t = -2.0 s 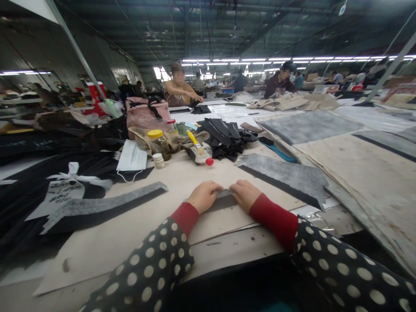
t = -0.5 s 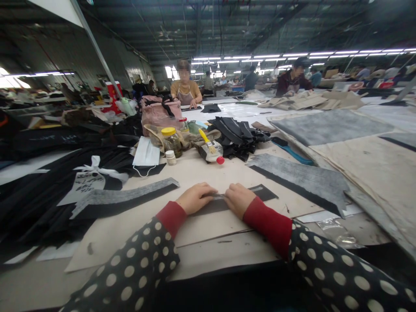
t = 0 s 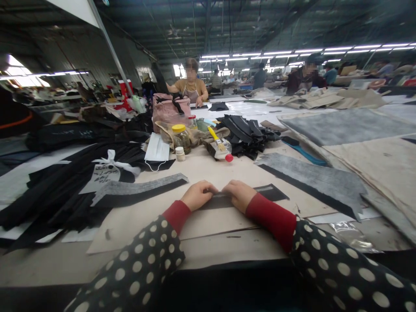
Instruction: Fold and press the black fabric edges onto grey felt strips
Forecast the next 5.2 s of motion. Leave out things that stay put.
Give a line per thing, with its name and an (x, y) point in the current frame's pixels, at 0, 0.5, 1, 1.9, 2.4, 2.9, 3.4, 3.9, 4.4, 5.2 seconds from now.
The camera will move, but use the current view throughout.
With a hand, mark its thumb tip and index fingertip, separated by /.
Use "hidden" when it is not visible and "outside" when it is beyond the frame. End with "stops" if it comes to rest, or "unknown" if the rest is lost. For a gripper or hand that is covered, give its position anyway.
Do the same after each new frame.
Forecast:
black fabric strip with folded grey edge: (229, 198) (224, 200) (234, 198) (245, 240) (242, 232) (241, 233) (241, 232) (243, 234) (244, 237) (244, 238)
left hand: (210, 195)/(218, 193) (206, 196)/(213, 191) (208, 198)/(215, 198) (225, 194)/(227, 176) (214, 189)/(219, 187) (213, 189)/(218, 188) (213, 189)/(219, 191) (219, 189)/(226, 182) (223, 194)/(227, 190) (223, 195)/(227, 195)
right hand: (234, 197)/(222, 194) (225, 196)/(220, 196) (222, 199)/(218, 200) (228, 193)/(228, 191) (229, 191)/(223, 188) (228, 190)/(222, 189) (229, 191)/(222, 192) (229, 194)/(222, 193) (234, 188)/(231, 187) (236, 193)/(231, 195)

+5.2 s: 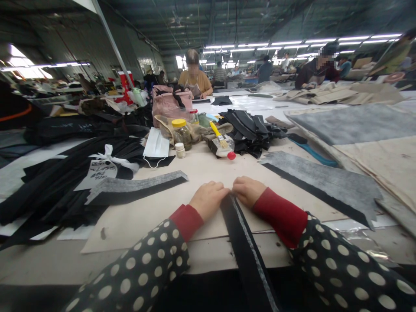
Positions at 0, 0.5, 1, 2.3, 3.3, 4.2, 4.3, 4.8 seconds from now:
black fabric strip with folded grey edge: (244, 243) (247, 244) (250, 236) (256, 236) (256, 240) (258, 240) (252, 233) (248, 225)
left hand: (224, 195)/(228, 195) (228, 197)/(227, 193) (219, 187)/(221, 190) (229, 191)/(230, 194) (230, 190)/(227, 196) (230, 190)/(227, 197) (224, 181)/(225, 192) (221, 184)/(217, 189)
right hand: (237, 194)/(232, 196) (232, 198)/(236, 194) (234, 197)/(236, 193) (232, 192)/(234, 200) (229, 195)/(231, 201) (229, 199)/(234, 202) (230, 195)/(234, 199) (231, 191)/(236, 195)

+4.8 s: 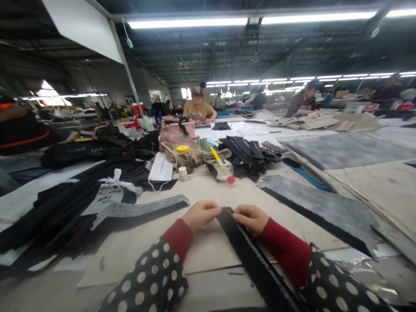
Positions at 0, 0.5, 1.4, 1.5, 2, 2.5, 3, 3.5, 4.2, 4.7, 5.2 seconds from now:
black fabric strip with folded grey edge: (249, 253) (240, 243) (228, 223) (232, 223) (233, 204) (229, 211) (225, 210) (241, 138) hidden hidden hidden
black fabric strip with grey felt band: (311, 215) (311, 215) (311, 215) (311, 215) (311, 215) (311, 215) (311, 215) (311, 215) (311, 215) (311, 215) (296, 205)
left hand: (222, 209)/(218, 214) (216, 199)/(209, 206) (207, 190)/(203, 199) (206, 189)/(203, 198) (203, 186)/(201, 194) (217, 197)/(218, 194) (209, 191)/(212, 191) (215, 192)/(218, 191) (252, 223)/(255, 221) (346, 244)/(351, 239) (342, 226)/(341, 230)
right hand: (231, 216)/(236, 220) (230, 215)/(235, 219) (237, 229)/(241, 234) (247, 229)/(251, 236) (260, 208)/(259, 214) (255, 215)/(253, 221) (251, 215)/(249, 221) (257, 141)/(255, 144) (353, 244)/(345, 240) (363, 243)/(348, 239) (351, 243)/(342, 236)

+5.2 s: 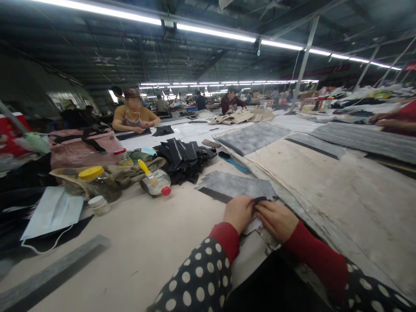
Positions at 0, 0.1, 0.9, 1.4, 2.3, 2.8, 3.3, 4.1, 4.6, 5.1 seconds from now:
black fabric strip with grey felt band: (225, 197) (224, 197) (225, 186) outside (123, 267) stops
black fabric strip with grey felt band: (42, 283) (42, 283) (42, 283) (42, 283) (42, 283) (42, 283) (42, 283) (42, 283) outside outside
left hand: (253, 202)/(255, 205) (253, 203)/(256, 205) (220, 185)/(222, 186) outside (185, 261)/(193, 272) (71, 276)/(82, 270) (70, 274)/(82, 271) (68, 271)/(79, 268) unknown
right hand: (259, 215)/(255, 210) (257, 213)/(257, 211) (240, 208)/(237, 202) (240, 210)/(237, 202) (211, 225)/(191, 226) (142, 291)/(139, 278) (153, 254)/(154, 257) (68, 283)/(81, 276) (65, 281)/(82, 273) (29, 258)/(55, 272)

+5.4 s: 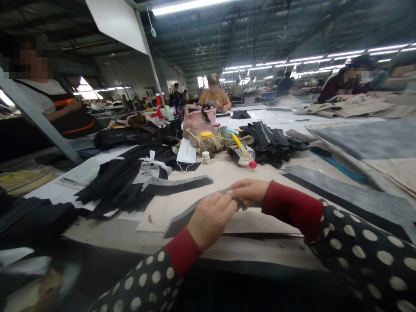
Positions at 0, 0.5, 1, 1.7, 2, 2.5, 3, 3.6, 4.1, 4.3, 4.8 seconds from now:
black fabric strip with grey felt band: (202, 205) (239, 204) (253, 195) (254, 200) (254, 201) (249, 202) (243, 203) (242, 202) (245, 201) (245, 201) (257, 199)
left hand: (235, 211)/(234, 210) (244, 205)/(247, 182) (223, 190)/(225, 183) (220, 198)/(221, 188) (220, 199)/(221, 189) (220, 198)/(221, 189) (222, 197)/(222, 188) (223, 197)/(223, 186) (221, 197)/(223, 197) (219, 200)/(223, 198) (261, 195)/(268, 201)
right hand: (225, 196)/(227, 200) (263, 197)/(255, 194) (287, 190)/(277, 179) (289, 195)/(283, 185) (288, 195)/(284, 187) (289, 196)/(283, 188) (291, 198)/(284, 189) (291, 199)/(283, 189) (290, 200)/(285, 200) stops

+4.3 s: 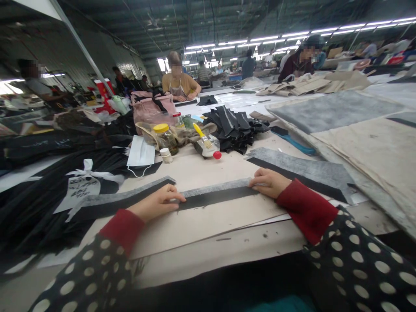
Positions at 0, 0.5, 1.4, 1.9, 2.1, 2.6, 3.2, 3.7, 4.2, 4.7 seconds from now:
black fabric strip with grey felt band: (218, 192) (230, 188) (212, 195) (210, 194) (210, 195) (210, 196) (210, 196) (210, 196) (210, 195) (209, 199)
left hand: (179, 206)/(185, 202) (222, 193)/(230, 196) (250, 195)/(261, 190) (250, 194)/(259, 190) (250, 195)/(260, 191) (250, 195)/(260, 191) (249, 193)/(257, 188) (252, 193)/(260, 188) (252, 194)/(261, 191) (253, 206)/(266, 202)
right hand: (254, 188)/(248, 187) (255, 188)/(248, 188) (257, 177)/(255, 180) (261, 180)/(259, 183) (263, 181)/(260, 183) (261, 188)/(263, 187) (266, 189)/(262, 189) (267, 193)/(261, 192) (273, 195)/(261, 195) (267, 197)/(256, 194)

